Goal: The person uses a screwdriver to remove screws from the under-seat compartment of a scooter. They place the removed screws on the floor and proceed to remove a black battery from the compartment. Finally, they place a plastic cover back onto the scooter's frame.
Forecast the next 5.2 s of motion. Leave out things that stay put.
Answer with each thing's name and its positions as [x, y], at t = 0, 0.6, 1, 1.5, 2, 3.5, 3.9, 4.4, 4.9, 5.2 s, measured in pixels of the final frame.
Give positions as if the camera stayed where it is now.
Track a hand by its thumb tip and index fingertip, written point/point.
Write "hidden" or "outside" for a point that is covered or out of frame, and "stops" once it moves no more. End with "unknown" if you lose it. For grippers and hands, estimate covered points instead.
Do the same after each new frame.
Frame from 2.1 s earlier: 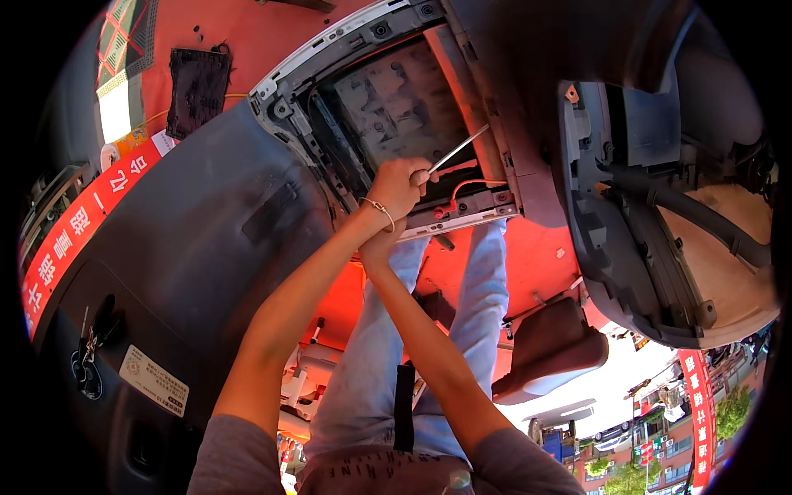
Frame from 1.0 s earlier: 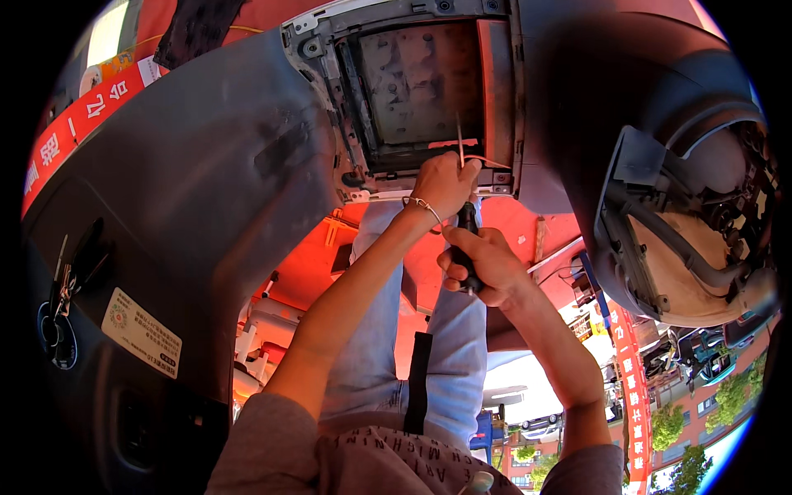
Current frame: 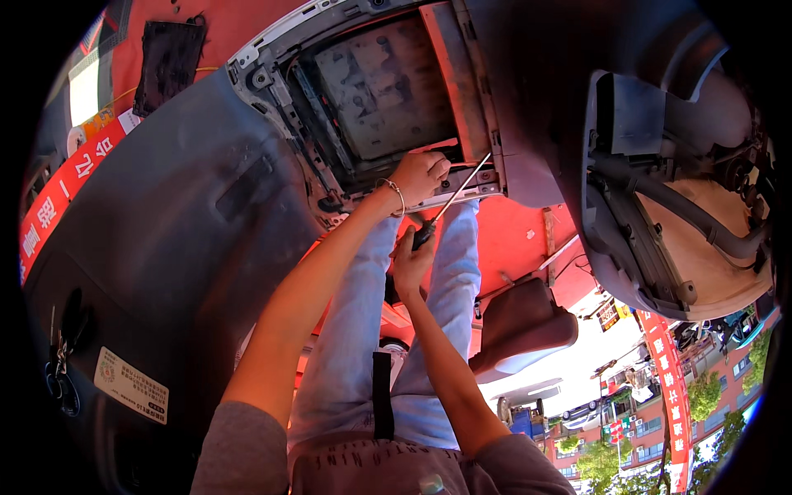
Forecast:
long screwdriver with black handle: [436, 219] [450, 210] [454, 204] [440, 212] [465, 214] [362, 85] [401, 138] [459, 151] [493, 144] [418, 148]
red battery wire: [455, 166] [462, 186] [459, 185] [437, 159] [436, 161] [425, 157] stops
left hand: [447, 163]/[440, 178] [457, 188]/[453, 205] [450, 192]/[451, 207] [426, 161]/[426, 166] [418, 174]/[414, 174] [352, 90]/[356, 80] [403, 153]/[396, 141] [477, 155]/[455, 157] [497, 133]/[492, 156] [417, 151]/[419, 164]
right hand: [410, 227]/[412, 237] [408, 235]/[422, 227] [404, 235]/[422, 228] [410, 222]/[412, 228] [447, 235]/[453, 242] [323, 83]/[310, 81] [369, 158]/[354, 179] [444, 177]/[427, 209] [499, 153]/[493, 200] [400, 183]/[391, 212]

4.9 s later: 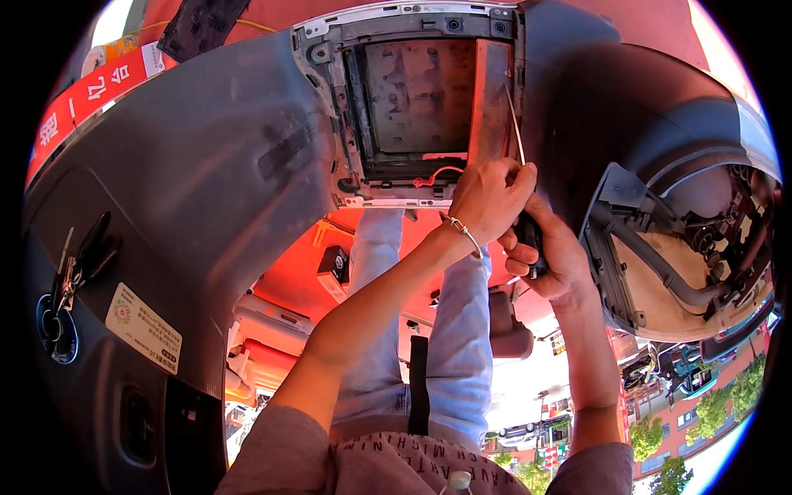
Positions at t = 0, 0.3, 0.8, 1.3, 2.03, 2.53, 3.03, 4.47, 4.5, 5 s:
long screwdriver with black handle: [525, 177] [458, 160] [425, 162] [423, 152] [471, 159] [435, 82] [465, 57] [470, 69] [470, 70] [428, 40]
left hand: [529, 170]/[517, 184] [458, 162]/[452, 172] [422, 155]/[419, 169] [423, 150]/[418, 159] [473, 161]/[464, 169] [436, 80]/[421, 89] [473, 58]/[458, 69] [479, 66]/[470, 78] [478, 66]/[470, 79] [439, 41]/[436, 51]
right hand: [529, 186]/[517, 218] [438, 184]/[421, 205] [378, 169]/[385, 170] [376, 157]/[386, 158] [445, 193]/[445, 208] [378, 90]/[383, 91] [416, 52]/[412, 53] [432, 68]/[420, 65] [433, 68]/[421, 64] [377, 42]/[368, 46]

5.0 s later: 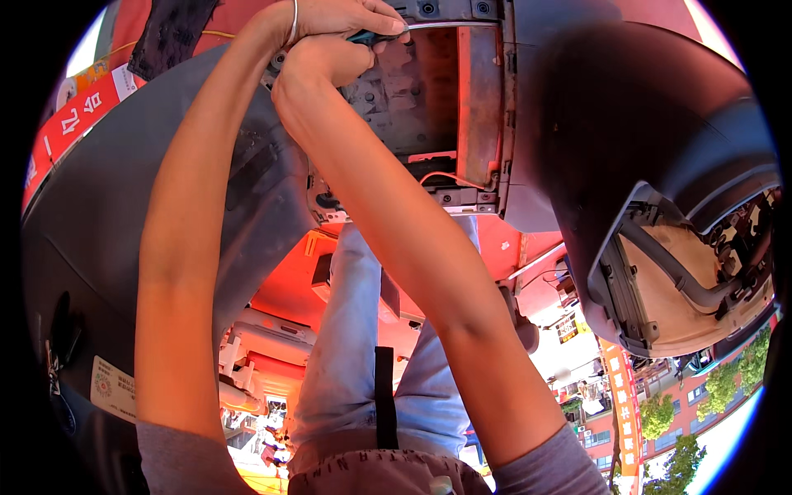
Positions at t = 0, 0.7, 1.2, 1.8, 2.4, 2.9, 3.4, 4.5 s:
long screwdriver with black handle: [396, 30] [309, 9] [424, 157] [408, 106] [418, 80] [407, 98] [441, 131] [481, 187]
left hand: [407, 30]/[406, 42] [345, 18]/[334, 31] [418, 158]/[408, 167] [404, 107]/[388, 113] [409, 78]/[390, 82] [399, 97]/[385, 105] [444, 129]/[427, 145] [462, 238]/[463, 235]
right hand: [338, 40]/[329, 45] [292, 22]/[267, 21] [364, 189]/[367, 189] [346, 117]/[347, 112] [359, 95]/[346, 85] [334, 111]/[329, 106] [389, 146]/[375, 162] [456, 198]/[456, 224]

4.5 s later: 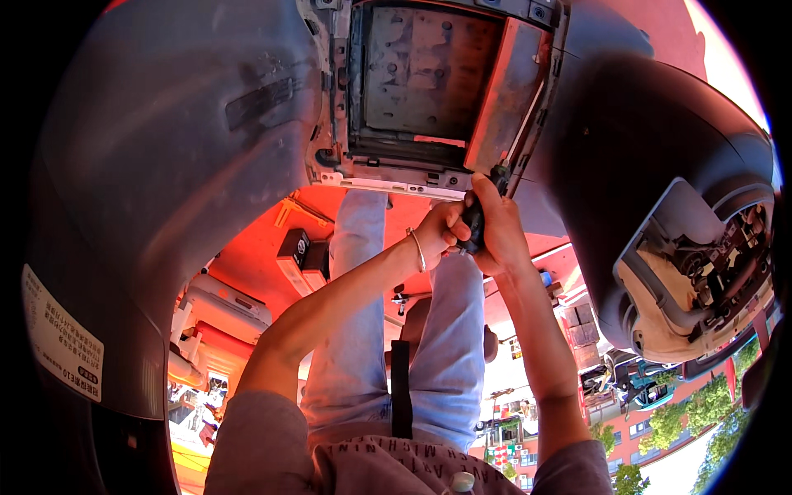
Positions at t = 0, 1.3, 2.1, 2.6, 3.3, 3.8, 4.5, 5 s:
long screwdriver with black handle: [502, 167] [518, 181] [514, 181] [505, 177] [498, 170] [504, 168] [551, 66] [501, 191]
left hand: [464, 221]/[466, 217] [453, 214]/[450, 227] unknown
right hand: [476, 173]/[469, 201] [496, 208]/[494, 228] [494, 199]/[489, 215] [487, 197]/[480, 215] [480, 187]/[472, 206] [488, 179]/[489, 192] [504, 122]/[513, 132] [494, 208]/[474, 232]

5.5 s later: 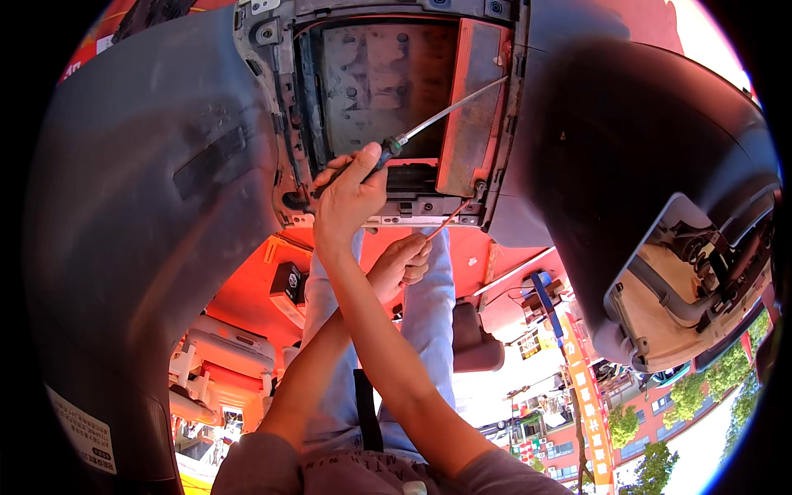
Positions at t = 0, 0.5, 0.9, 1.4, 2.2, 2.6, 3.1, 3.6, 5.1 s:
long screwdriver with black handle: [403, 139] [479, 162] [516, 169] [482, 162] [454, 150] [433, 150] [439, 163] [427, 162] [530, 166]
red battery wire: [441, 228] [447, 230] [453, 233] [447, 243] [450, 206] stops
left hand: [421, 238]/[414, 257] [435, 242]/[438, 258] [445, 250]/[443, 268] [441, 244]/[440, 260] [385, 202]/[409, 195] [427, 40]/[418, 28] [495, 49]/[483, 33] [500, 23]/[497, 24] [440, 212]/[441, 232]
right hand: [374, 144]/[347, 156] [489, 177]/[432, 199] [531, 187]/[490, 215] [492, 122]/[440, 150] [441, 158]/[395, 188] [386, 162]/[364, 190] [396, 181]/[377, 211] [388, 179]/[376, 209] [512, 101]/[501, 133]

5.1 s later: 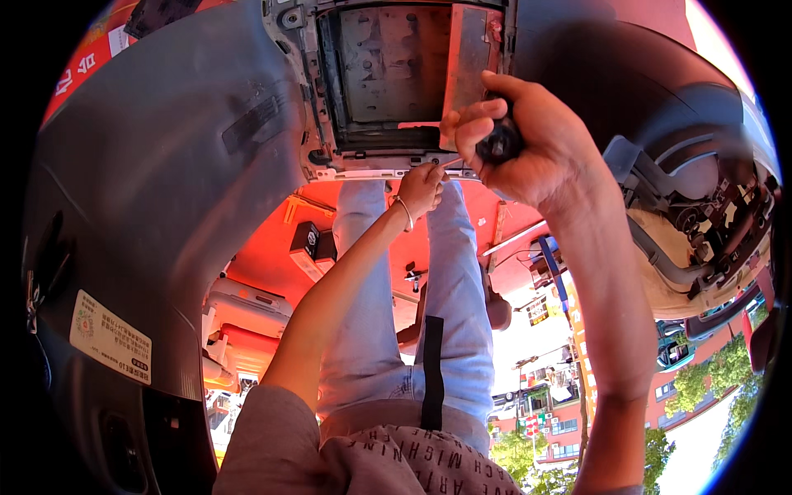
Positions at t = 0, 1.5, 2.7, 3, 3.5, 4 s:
long screwdriver with black handle: [497, 118] [470, 25] [514, 23] [532, 17] [550, 20] [530, 18]
red battery wire: [448, 163] [453, 182] [469, 190] [471, 189] [487, 186] [475, 185]
rectangular gray battery: [470, 71] [459, 93] [462, 87] [457, 83] [464, 82] [459, 86]
left hand: [443, 166]/[445, 183] [452, 184]/[457, 194] [472, 198]/[481, 204] [477, 198]/[486, 204] [497, 194]/[506, 199] [480, 186]/[474, 183]
right hand: [483, 71]/[472, 94] [546, 22]/[574, 8] outside outside [572, 9]/outside outside

